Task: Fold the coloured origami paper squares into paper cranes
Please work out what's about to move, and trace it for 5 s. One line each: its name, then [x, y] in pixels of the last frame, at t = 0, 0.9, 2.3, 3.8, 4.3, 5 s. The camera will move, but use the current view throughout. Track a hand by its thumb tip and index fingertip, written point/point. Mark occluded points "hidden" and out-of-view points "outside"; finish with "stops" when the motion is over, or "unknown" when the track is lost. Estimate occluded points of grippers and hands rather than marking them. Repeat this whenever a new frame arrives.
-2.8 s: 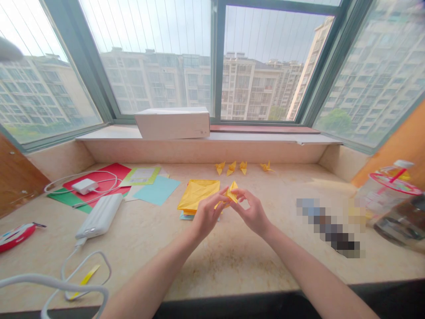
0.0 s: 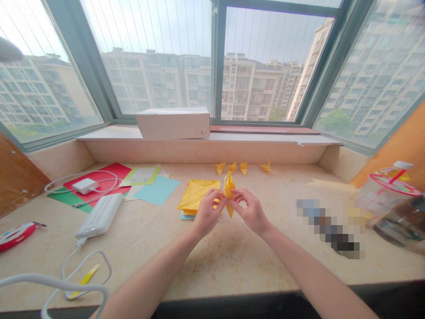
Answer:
yellow origami paper crane / creased sheet: [229, 191] [227, 199] [228, 197] [228, 207] [228, 205] [226, 199]
left hand: [227, 199]/[228, 201] [228, 198]/[228, 201] [223, 196]/[224, 197] [225, 207]/[220, 214] [224, 208]/[227, 207] [225, 204]/[228, 202]
right hand: [231, 202]/[231, 193] [232, 205]/[232, 193] [234, 195]/[231, 197] [232, 205]/[235, 182] [233, 203]/[236, 183] [235, 195]/[232, 188]

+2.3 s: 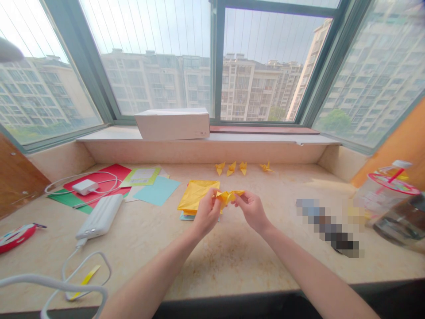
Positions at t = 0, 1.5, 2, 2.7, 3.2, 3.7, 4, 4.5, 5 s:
yellow origami paper crane / creased sheet: [228, 198] [227, 207] [228, 205] [226, 199] [223, 201] [224, 200] [223, 199] [224, 196] [222, 195]
left hand: [222, 196]/[223, 197] [225, 208]/[220, 215] [224, 209]/[227, 207] [225, 204]/[228, 202] [224, 206]/[225, 205] [228, 200]/[229, 211] [225, 196]/[228, 211] [227, 197]/[236, 205] [226, 199]/[228, 202]
right hand: [233, 195]/[231, 197] [232, 205]/[234, 182] [233, 203]/[235, 183] [234, 195]/[231, 189] [225, 215]/[225, 204] [230, 207]/[229, 203] [231, 207]/[228, 201] [228, 207]/[230, 188] [234, 200]/[228, 197]

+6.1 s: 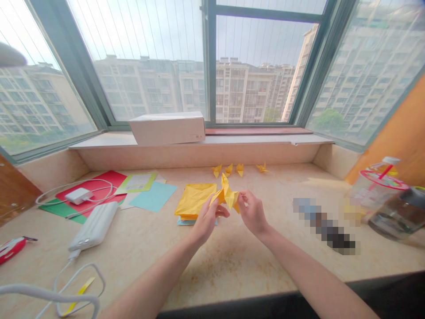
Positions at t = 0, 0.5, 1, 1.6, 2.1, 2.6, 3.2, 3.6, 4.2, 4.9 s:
yellow origami paper crane / creased sheet: [226, 195] [226, 198] [231, 195] [226, 197] [225, 205] [230, 203] [226, 204] [228, 208] [230, 201] [232, 201]
left hand: [220, 198]/[225, 200] [223, 202]/[226, 196] [221, 200]/[228, 195] [219, 204]/[217, 192] [220, 205]/[221, 208] [223, 201]/[224, 209] [225, 201]/[220, 204] [225, 202]/[221, 205] [222, 199]/[224, 199] [217, 199]/[220, 206]
right hand: [238, 195]/[236, 199] [231, 203]/[231, 194] [241, 197]/[240, 195] [236, 201]/[231, 192] [235, 206]/[224, 202] [237, 197]/[233, 190] [232, 206]/[230, 204] [235, 202]/[233, 200] [242, 188]/[238, 191] [243, 187]/[240, 187]

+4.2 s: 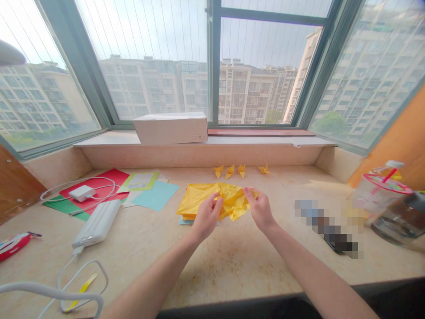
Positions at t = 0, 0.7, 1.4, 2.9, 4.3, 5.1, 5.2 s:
yellow origami paper crane / creased sheet: [232, 201] [234, 201] [235, 203] [237, 194] [221, 197] [223, 192] [224, 192]
left hand: [225, 199]/[226, 199] [219, 199]/[222, 206] [223, 201]/[223, 205] [215, 190]/[220, 201] [225, 203]/[223, 201] [215, 196]/[217, 203] [215, 196]/[217, 203]
right hand: [244, 188]/[241, 192] [245, 188]/[242, 187] [245, 189]/[243, 189] [252, 186]/[250, 184] [229, 205]/[229, 195] [223, 205]/[221, 200] [225, 204]/[220, 202]

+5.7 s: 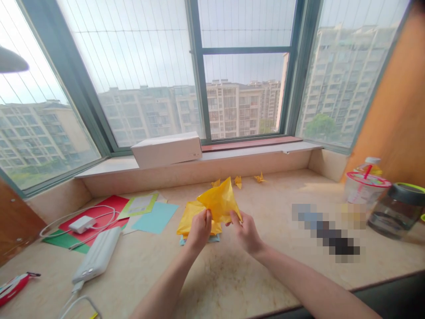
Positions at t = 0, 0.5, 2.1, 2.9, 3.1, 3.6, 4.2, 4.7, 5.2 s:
yellow origami paper crane / creased sheet: [220, 202] [228, 203] [224, 211] [208, 219] [208, 218] [206, 217] [194, 218] stops
left hand: [211, 210]/[213, 222] [220, 211]/[224, 218] [209, 205]/[209, 222] [200, 215]/[197, 216] [212, 220]/[212, 216] [212, 220]/[216, 212] [214, 222]/[217, 212] [213, 222]/[215, 212] [211, 217]/[213, 219]
right hand: [231, 212]/[226, 222] [238, 200]/[238, 206] [233, 204]/[229, 211] [232, 211]/[228, 212] [232, 212]/[229, 213] [235, 208]/[231, 208] [266, 184]/[262, 182] [258, 182]/[260, 179] [257, 177]/[258, 176]

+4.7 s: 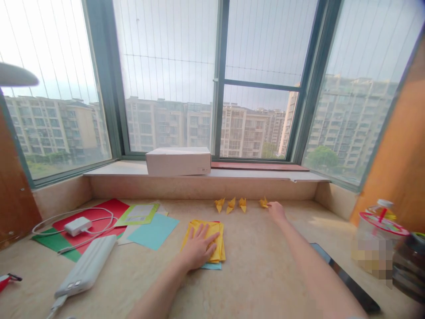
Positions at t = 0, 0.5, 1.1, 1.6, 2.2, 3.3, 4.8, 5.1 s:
yellow origami paper crane: [264, 204] [265, 204] [233, 240] [230, 248] [228, 248] [239, 239] [236, 247] [236, 245]
left hand: [216, 245]/[219, 234] [215, 238]/[216, 241] [225, 227]/[229, 235] [228, 241]/[230, 235] [231, 242]/[232, 233] [229, 242]/[229, 245] [239, 249]/[238, 243] [239, 257]/[239, 248]
right hand: [265, 207]/[266, 204] [264, 202]/[265, 201] [240, 238]/[237, 237] [239, 259]/[236, 257] [234, 254]/[234, 264] [246, 235]/[244, 238] [242, 249]/[237, 241] [246, 236]/[242, 237]

